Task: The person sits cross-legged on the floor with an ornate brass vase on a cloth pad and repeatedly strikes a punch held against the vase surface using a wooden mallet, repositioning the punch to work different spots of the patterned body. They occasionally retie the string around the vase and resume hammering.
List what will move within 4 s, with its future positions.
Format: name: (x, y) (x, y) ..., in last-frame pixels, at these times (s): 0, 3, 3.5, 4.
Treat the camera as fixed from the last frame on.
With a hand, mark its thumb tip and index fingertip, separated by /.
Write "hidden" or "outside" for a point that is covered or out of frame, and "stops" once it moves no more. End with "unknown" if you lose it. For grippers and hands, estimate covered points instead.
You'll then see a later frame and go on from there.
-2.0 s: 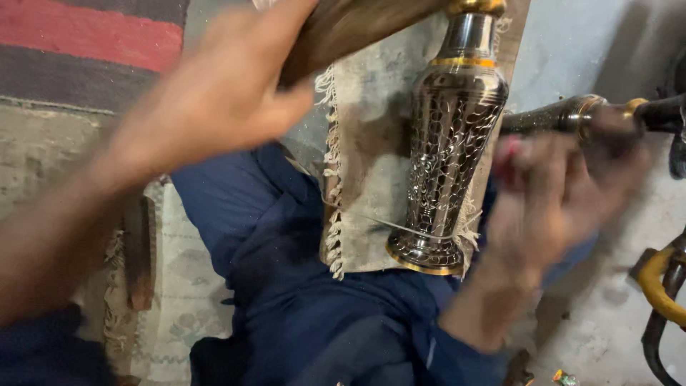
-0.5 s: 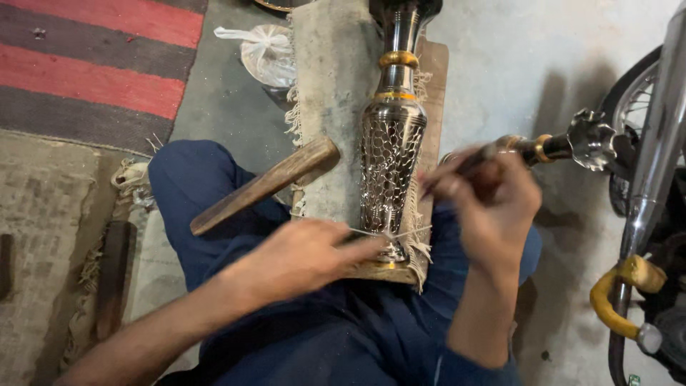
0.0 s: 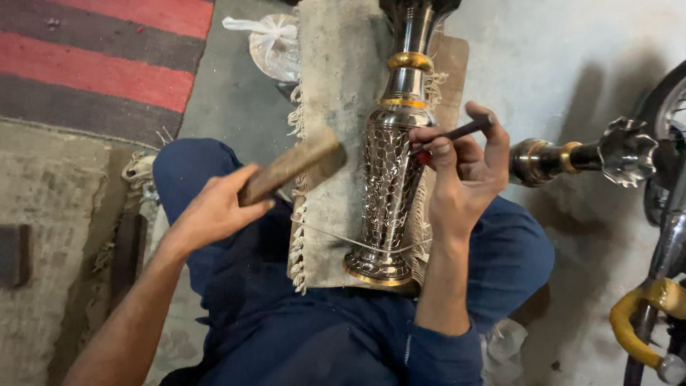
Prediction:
wooden mallet stick: (281, 174) (431, 29) (385, 29) (339, 29)
dark metal punch: (452, 135) (434, 134) (438, 132) (470, 130)
left hand: (271, 203)/(266, 171) (318, 41)/(380, 16) unknown
right hand: (441, 136)/(473, 110) (421, 139)/(449, 115) (421, 134)/(448, 116) (453, 135)/(476, 113)

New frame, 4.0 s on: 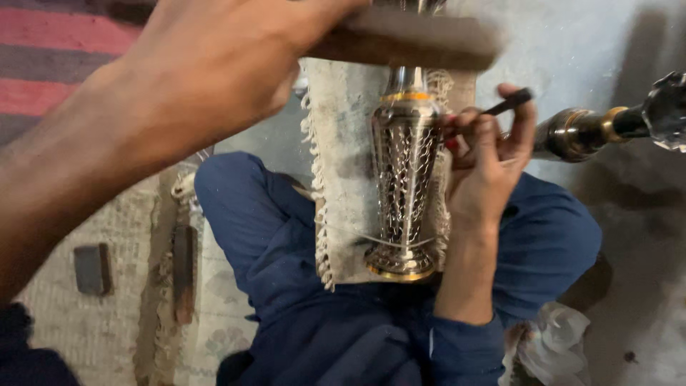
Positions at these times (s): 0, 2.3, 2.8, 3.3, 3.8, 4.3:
wooden mallet stick: (332, 34) (334, 85) (328, 66) (323, 86) (346, 65) (310, 91)
dark metal punch: (491, 110) (449, 126) (448, 126) (447, 130) (440, 119) (457, 127)
left hand: (283, 69)/outside (303, 93)/(323, 64) (289, 83)/(329, 55) (290, 87)/(332, 47) (296, 93)/(317, 45) (292, 133)/(288, 57)
right hand: (473, 118)/(496, 91) (437, 132)/(455, 102) (438, 135)/(453, 101) (433, 137)/(452, 104) (430, 132)/(439, 100) (442, 133)/(458, 96)

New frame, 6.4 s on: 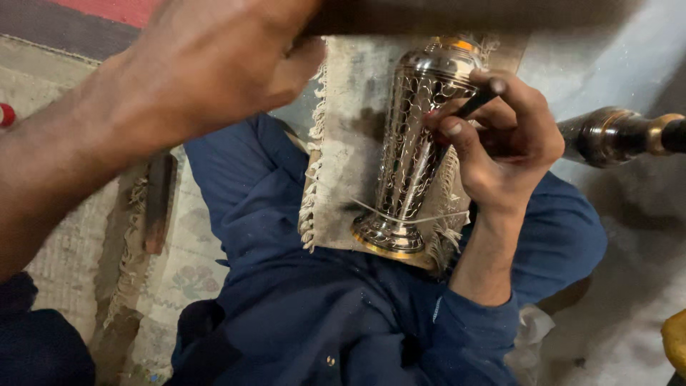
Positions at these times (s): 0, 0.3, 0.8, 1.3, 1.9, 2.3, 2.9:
wooden mallet stick: (407, 15) (380, 31) (375, 13) outside (312, 8) (281, 42) (313, 9)
dark metal punch: (472, 105) (461, 112) (460, 109) (463, 98) (470, 95) (458, 116) (455, 108)
left hand: (295, 29)/(353, 3) (302, 20)/(342, 4) (283, 18)/outside (298, 33)/outside (268, 25)/outside (313, 119)/(306, 61) (308, 58)/outside
right hand: (454, 112)/(481, 84) (453, 116)/(473, 86) (447, 118)/(471, 85) (444, 107)/(470, 74) (455, 106)/(480, 70) (444, 124)/(471, 85) (438, 118)/(470, 84)

